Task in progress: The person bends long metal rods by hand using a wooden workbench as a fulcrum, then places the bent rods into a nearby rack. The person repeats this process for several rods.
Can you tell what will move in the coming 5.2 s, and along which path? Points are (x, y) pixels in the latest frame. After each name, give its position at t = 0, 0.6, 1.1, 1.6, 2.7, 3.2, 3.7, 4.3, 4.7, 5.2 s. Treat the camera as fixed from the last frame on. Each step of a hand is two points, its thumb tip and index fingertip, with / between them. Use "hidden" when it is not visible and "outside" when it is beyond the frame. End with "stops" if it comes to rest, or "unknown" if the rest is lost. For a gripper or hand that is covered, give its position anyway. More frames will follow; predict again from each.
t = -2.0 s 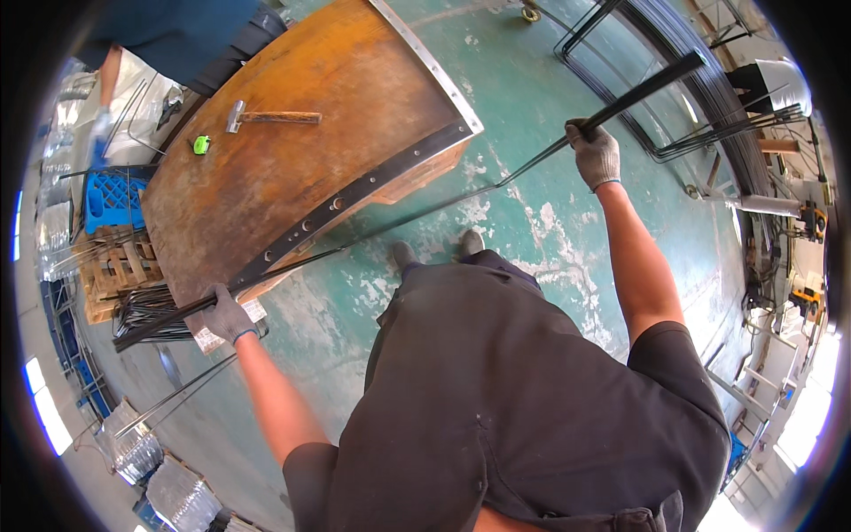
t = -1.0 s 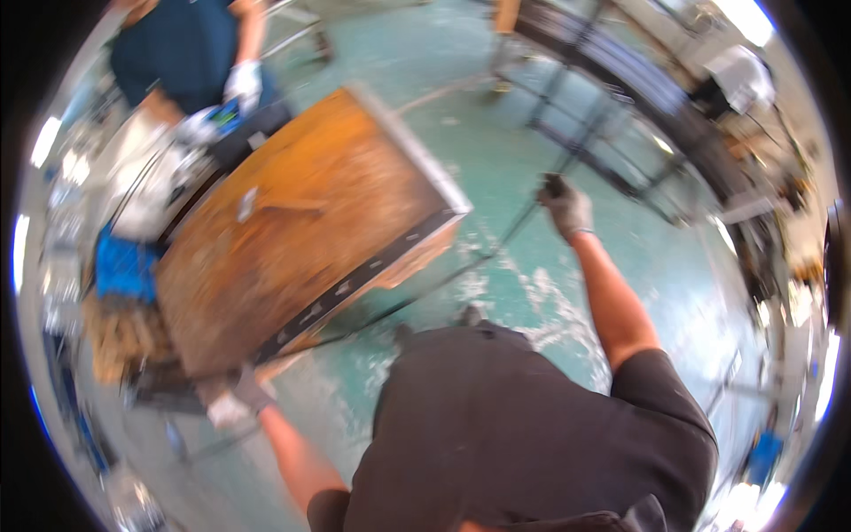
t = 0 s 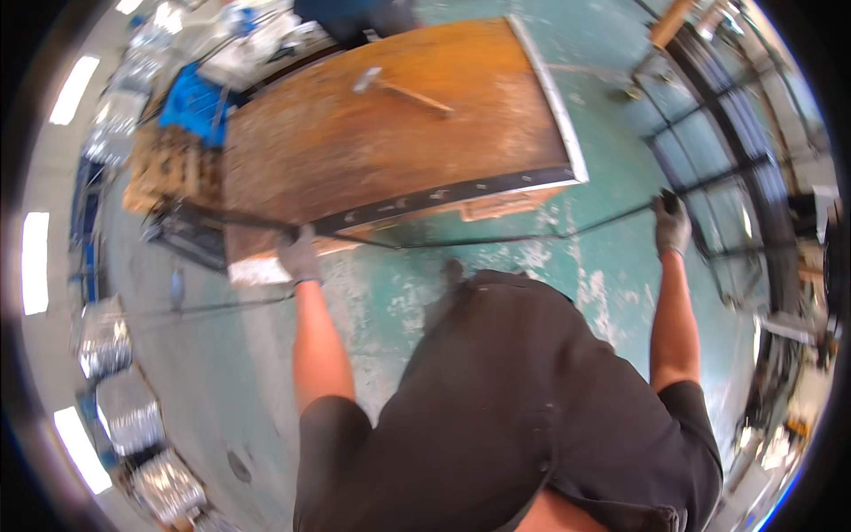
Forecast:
bunch of U-shaped black metal rods: (487, 241) (485, 241) (452, 247) stops
left hand: (304, 220)/(301, 223) (304, 218)/(304, 219) (249, 236)/(246, 239) (245, 243)/(238, 250) (574, 241)/(568, 236) (682, 176)/(678, 173) (724, 147)/(719, 143) (682, 268)/(673, 269) (607, 335)/(598, 334) (480, 357)/(468, 359)
right hand: (657, 197)/(663, 191) (655, 194)/(657, 193) (605, 177)/(607, 177) (564, 163)/(568, 164) (673, 303)/(673, 300) (734, 304)/(737, 309) (765, 266)/(766, 270) (734, 190)/(731, 181) (700, 197)/(692, 182) (637, 175)/(628, 157)

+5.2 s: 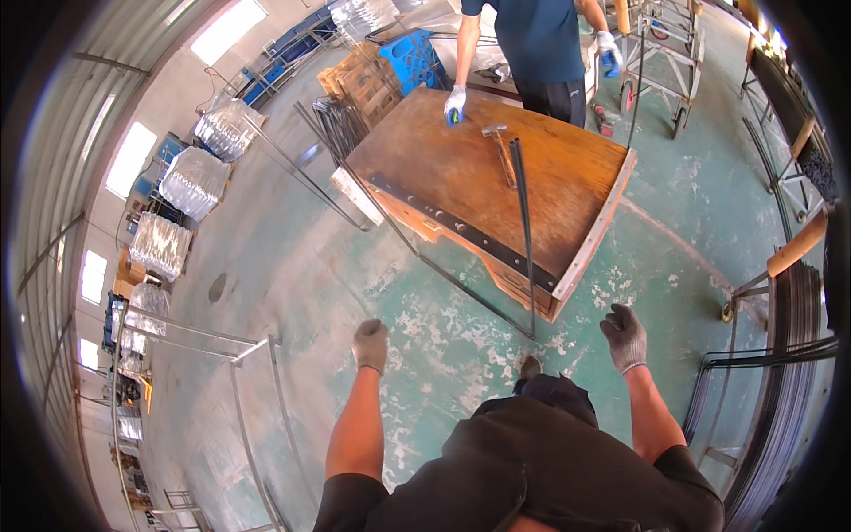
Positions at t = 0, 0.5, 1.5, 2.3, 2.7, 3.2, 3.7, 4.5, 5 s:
bunch of U-shaped black metal rods: (473, 297) (473, 297) (445, 264) (598, 421) (671, 438) (730, 457) (745, 452) (737, 467) (739, 464)
left hand: (379, 326)/(375, 322) (324, 204)/(322, 206) (332, 146)/(335, 147) (595, 187)/(602, 181) (736, 219)/(740, 216) (822, 302)/(823, 297) unknown
right hand: (603, 327)/(612, 309) (537, 276)/(563, 250) (550, 286)/(555, 284) unknown

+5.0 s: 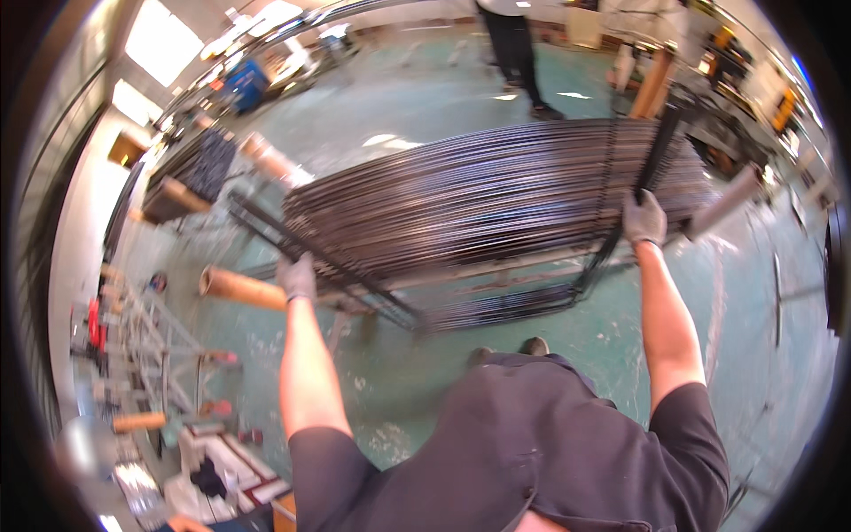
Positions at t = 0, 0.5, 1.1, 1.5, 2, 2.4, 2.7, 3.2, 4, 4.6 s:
left hand: (304, 254)/(296, 247) (310, 264)/(298, 260) (442, 425)/(435, 421) (489, 448)/(483, 448) (475, 472)/(473, 467) (499, 509)/(500, 505) (492, 510)/(490, 506) outside outside outside
right hand: (626, 190)/(633, 192) (631, 192)/(641, 198) (581, 331)/(587, 325) (542, 276)/(546, 276) (595, 348)/(599, 349) (585, 384)/(588, 382) (532, 394)/(535, 387) (397, 491)/(394, 481) outside outside

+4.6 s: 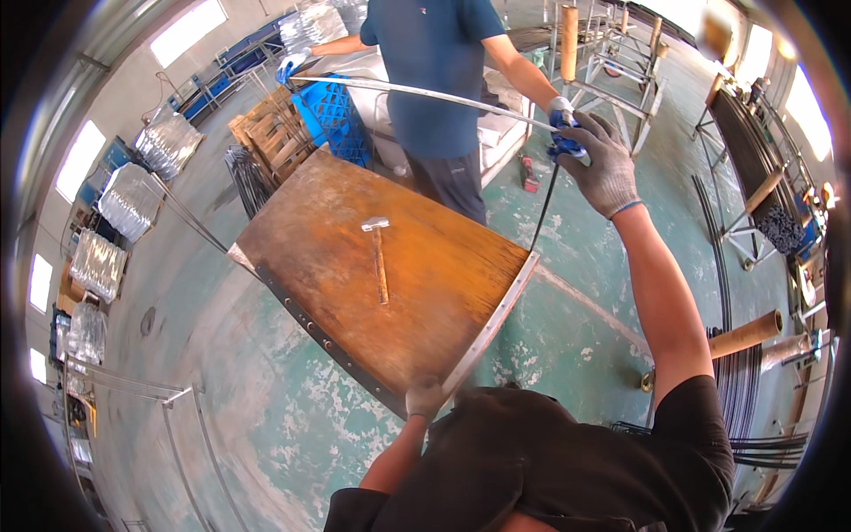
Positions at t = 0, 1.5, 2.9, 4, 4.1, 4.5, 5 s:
left hand: (437, 382)/(439, 383) (437, 384)/(438, 379) (435, 383)/(437, 379) (438, 384)/(439, 382) (438, 382)/(440, 380) (436, 388)/(439, 385) (455, 399)/(451, 396)
right hand: (567, 159)/(568, 132) (556, 148)/(555, 127) (573, 152)/(576, 131) (576, 261)/(582, 241) (576, 319)/(582, 303) (571, 471)/(576, 468) (556, 453)/(560, 446)

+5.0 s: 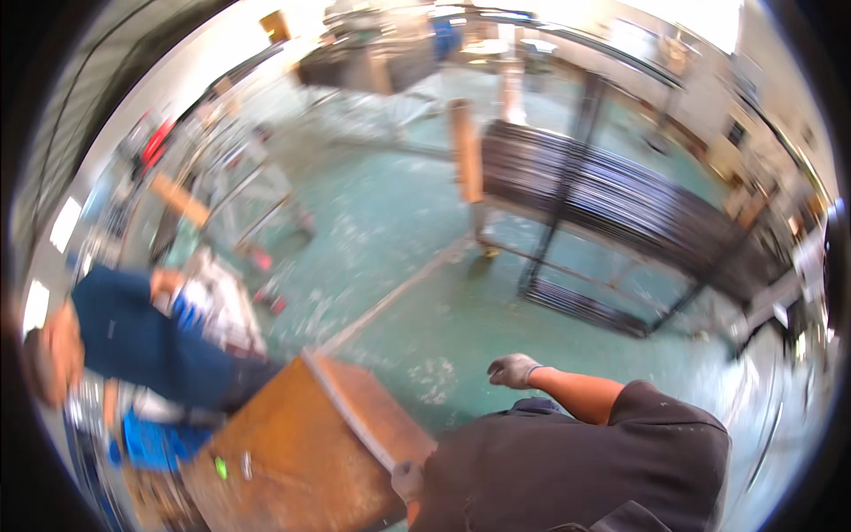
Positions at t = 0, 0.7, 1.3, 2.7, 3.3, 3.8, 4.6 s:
left hand: (416, 462)/(414, 464) (516, 375)/(506, 373) (609, 333)/(606, 332) (640, 354)/(632, 350) (691, 332)/(688, 330) (685, 351)/(682, 351) (684, 364)/(674, 362)
right hand: (494, 380)/(492, 373) (636, 385)/(633, 384) (637, 471)/(632, 476) (719, 401)/(715, 405) (678, 479)/(667, 486) (696, 457)/(689, 462) (719, 437)/(714, 442)

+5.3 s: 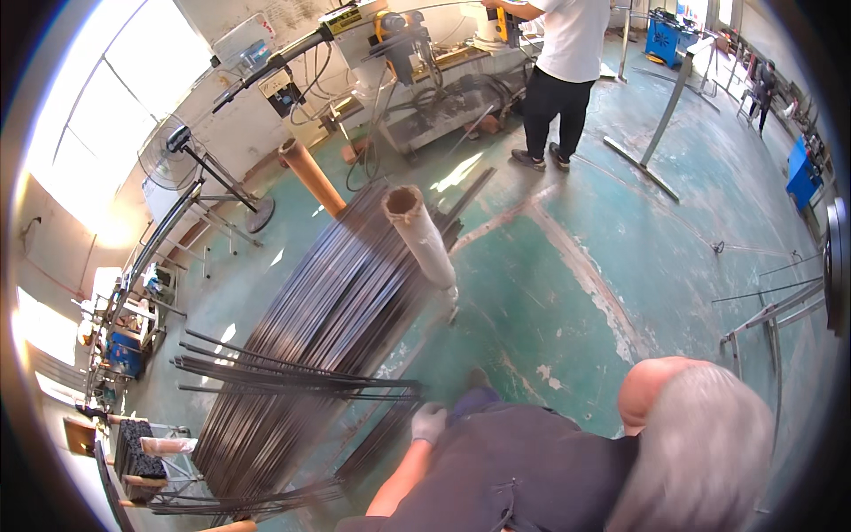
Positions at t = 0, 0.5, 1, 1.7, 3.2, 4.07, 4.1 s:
left hand: (441, 411)/(440, 407) (387, 247)/(388, 241) (388, 192)/(387, 194) (384, 194)/(386, 202) stops
right hand: (681, 492)/outside (699, 318)/(661, 320) (550, 173)/(536, 175) (554, 224)/(556, 228) (579, 254)/(581, 261) stops

